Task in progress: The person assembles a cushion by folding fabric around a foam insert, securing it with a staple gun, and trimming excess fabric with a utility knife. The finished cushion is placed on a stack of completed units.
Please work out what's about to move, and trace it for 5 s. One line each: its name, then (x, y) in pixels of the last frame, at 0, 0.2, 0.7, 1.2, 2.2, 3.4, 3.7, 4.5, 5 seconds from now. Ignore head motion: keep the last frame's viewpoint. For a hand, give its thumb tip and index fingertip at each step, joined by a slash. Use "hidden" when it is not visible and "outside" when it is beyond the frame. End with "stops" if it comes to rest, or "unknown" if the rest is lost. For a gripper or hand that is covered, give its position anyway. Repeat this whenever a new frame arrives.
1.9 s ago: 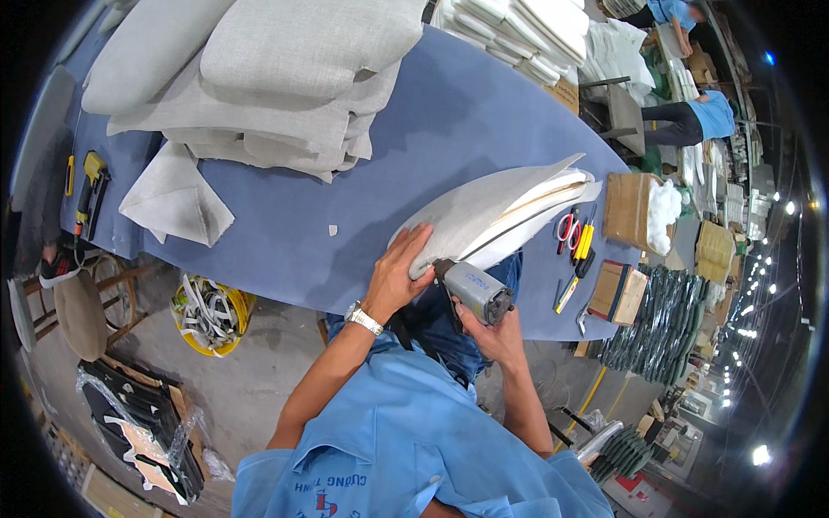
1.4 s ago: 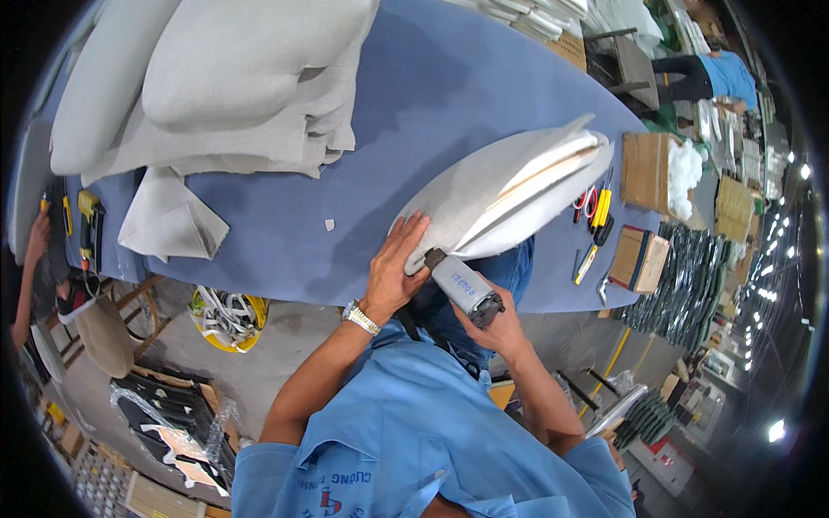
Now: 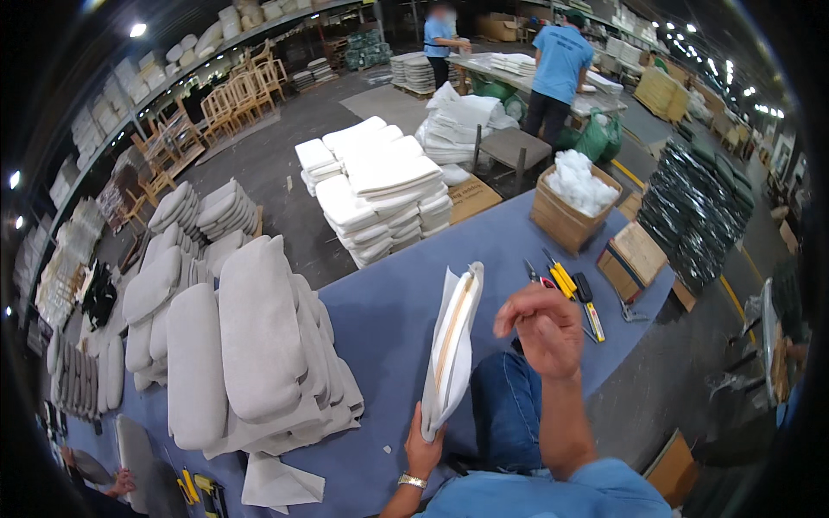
grey fabric-covered cushion: (449, 347) (456, 336) (451, 346) (457, 351) (448, 356) (482, 368) (463, 433) (467, 439) (464, 442)
left hand: (445, 426)/(417, 405) (444, 427)/(417, 406) (444, 426)/(416, 405) (451, 427)/(422, 407) (437, 438)/(416, 421) (466, 445)/(448, 418) (449, 512)/(422, 485) (460, 420)/(455, 398) (492, 424)/(467, 381)
right hand: (538, 336)/(512, 323) outside outside (492, 372)/(495, 350) (474, 366)/(480, 363) (487, 310)/(490, 303) (495, 335)/(492, 331) (498, 394)/(492, 379) (471, 392)/(484, 391)

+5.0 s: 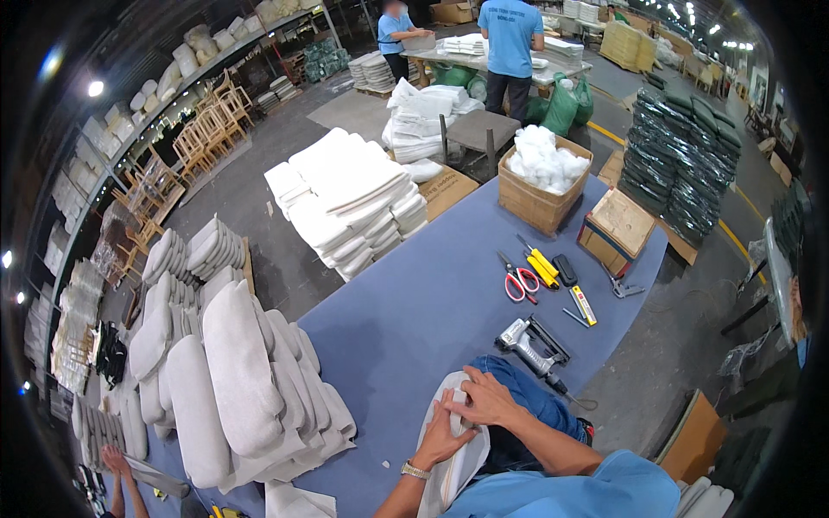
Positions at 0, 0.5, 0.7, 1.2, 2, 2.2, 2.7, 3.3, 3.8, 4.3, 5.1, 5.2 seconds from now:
grey fabric-covered cushion: (452, 453) (449, 449) (456, 438) (452, 426) (451, 424) (451, 423) (454, 408) stops
left hand: (478, 432)/(449, 391) (465, 427)/(448, 382) (468, 410)/(450, 368) (474, 399)/(458, 363) (471, 401)/(458, 368) (472, 402)/(461, 366) (475, 406)/(458, 369) (480, 407)/(454, 375) (476, 408)/(463, 374) (479, 405)/(455, 374) (477, 412)/(473, 377) (477, 412)/(476, 378)
right hand: (450, 404)/(466, 400) (453, 386)/(458, 387) (455, 374)/(458, 373) (466, 369)/(471, 371) (467, 371)/(472, 373) (471, 369)/(476, 373) (480, 376)/(487, 382) (465, 377)/(469, 375) (474, 374)/(475, 376) (468, 374)/(472, 374) (485, 380)/(490, 385) (485, 381)/(490, 386)

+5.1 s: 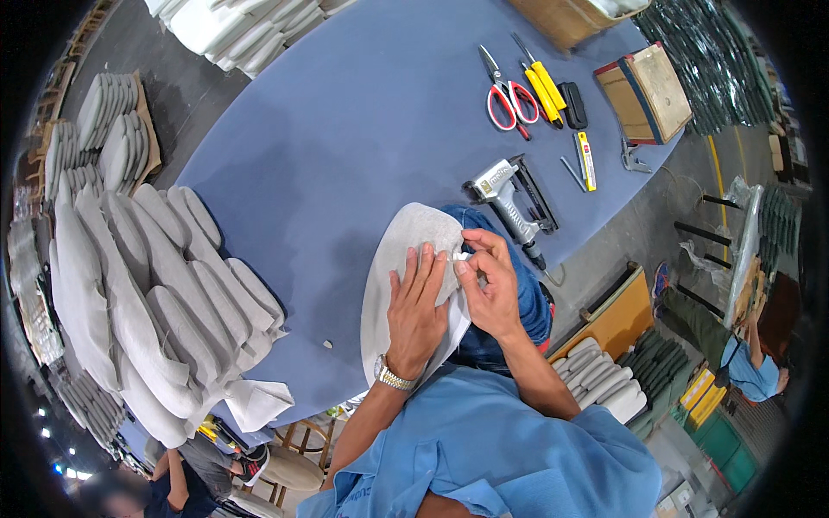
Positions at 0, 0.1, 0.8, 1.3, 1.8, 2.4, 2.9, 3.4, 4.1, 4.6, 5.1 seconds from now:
grey fabric-covered cushion: (412, 295) (412, 295) (408, 303) (409, 295) (415, 312) (406, 301) (406, 297) (405, 295) (403, 300) (404, 292) (392, 312)
silver pneumatic staple gun: (512, 199) (512, 199) (512, 199) (512, 199) (512, 199) (512, 199) (506, 192) (535, 232) (488, 280) (486, 284) (436, 246)
left hand: (440, 299)/(438, 252) (440, 298)/(442, 252) (440, 290)/(427, 248) (437, 293)/(436, 247) (445, 275)/(424, 220) (437, 247)/(412, 205) (446, 251)/(419, 212) (449, 247)/(423, 208) (439, 268)/(419, 215) (439, 278)/(422, 217) (411, 257)/(375, 205)
right hand: (458, 266)/(463, 272) (457, 265)/(463, 272) (451, 261)/(453, 262) (456, 259)/(460, 268) (453, 248)/(459, 255) (440, 240)/(440, 247) (492, 214)/(507, 186) (520, 254)/(530, 221) (487, 303)/(490, 269) (483, 306)/(485, 276) (439, 267)/(442, 242)

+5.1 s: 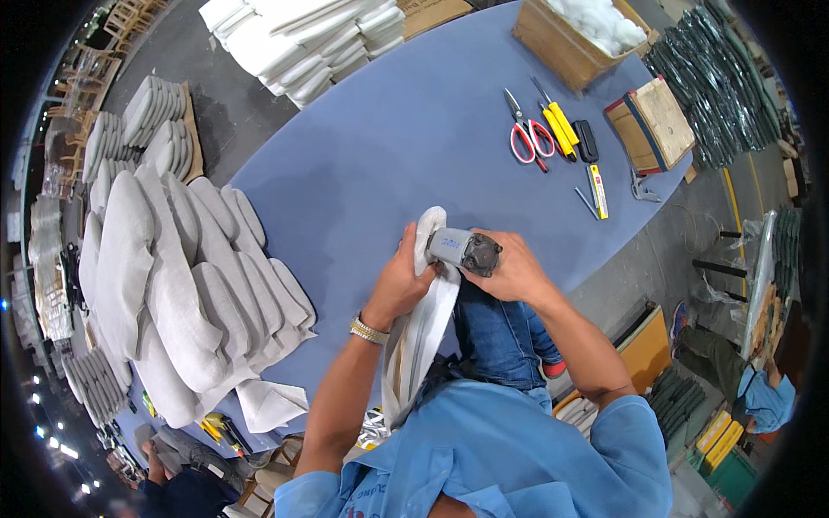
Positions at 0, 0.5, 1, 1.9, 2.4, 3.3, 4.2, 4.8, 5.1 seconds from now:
silver pneumatic staple gun: (464, 251) (479, 255) (481, 265) (492, 267) (492, 273) (496, 287) (479, 271) (488, 284) (487, 291)
left hand: (441, 267)/(412, 221) (443, 274)/(417, 233) (450, 272)/(425, 232) (450, 278)/(423, 240) (448, 282)/(422, 240) (452, 290)/(428, 241) (449, 285)/(421, 245) (446, 297)/(416, 253) (447, 295)/(417, 252)
right hand: (465, 270)/(469, 249) (481, 280)/(481, 257) (484, 283)/(481, 258) (487, 290)/(487, 266) (489, 294)/(487, 269) (491, 310)/(489, 283) (478, 290)/(477, 269) (481, 308)/(481, 283) (481, 315)/(483, 289)

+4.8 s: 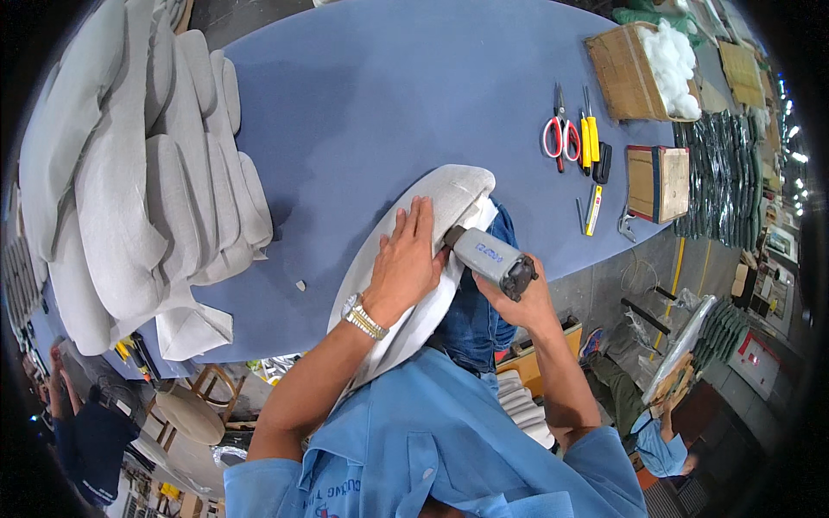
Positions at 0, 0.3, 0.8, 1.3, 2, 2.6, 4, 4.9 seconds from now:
grey fabric-covered cushion: (412, 269) (412, 271) (412, 270) (410, 267) (411, 251) (432, 225) (421, 219) (402, 234)
silver pneumatic staple gun: (491, 260) (488, 268) (483, 277) (465, 271) (544, 225) stops
left hand: (435, 257)/(420, 199) (437, 255)/(421, 199) (430, 258)/(421, 199) (418, 251)/(411, 193) (426, 233)/(407, 187) (458, 205)/(447, 157) (342, 266)/(331, 251) (349, 289)/(343, 275)
right hand: (476, 281)/(481, 256) (475, 289)/(482, 263) (470, 298)/(477, 264) (455, 288)/(463, 257) (486, 204)/(503, 188) (467, 211)/(478, 193) (478, 221)/(474, 236) (452, 204)/(447, 216)

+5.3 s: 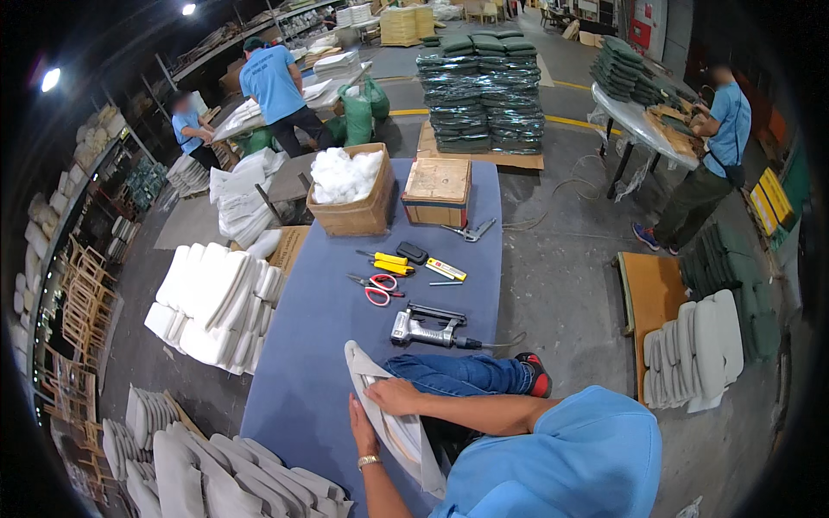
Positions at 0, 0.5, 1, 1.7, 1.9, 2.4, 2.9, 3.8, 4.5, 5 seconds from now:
silver pneumatic staple gun: (430, 328) (430, 328) (430, 328) (430, 325) (433, 319) (405, 366) (410, 372) (402, 381) (405, 389) (396, 364)
left hand: (353, 403)/(355, 395) (350, 394)/(348, 384) (378, 399)/(357, 393) (400, 393)/(369, 390) (401, 390)/(369, 385) (398, 394)/(366, 391) (398, 401)/(364, 392) (401, 405)/(362, 390) (404, 407)/(360, 388) (367, 393)/(355, 382)
right hand: (366, 393)/(377, 398) (359, 391)/(370, 403) (368, 390)/(386, 402) (444, 342)/(433, 321) (446, 335)/(435, 313) (411, 375)/(399, 360) (417, 384)/(408, 371) (409, 393)/(400, 381) (410, 400)/(398, 389) (402, 380)/(399, 368)

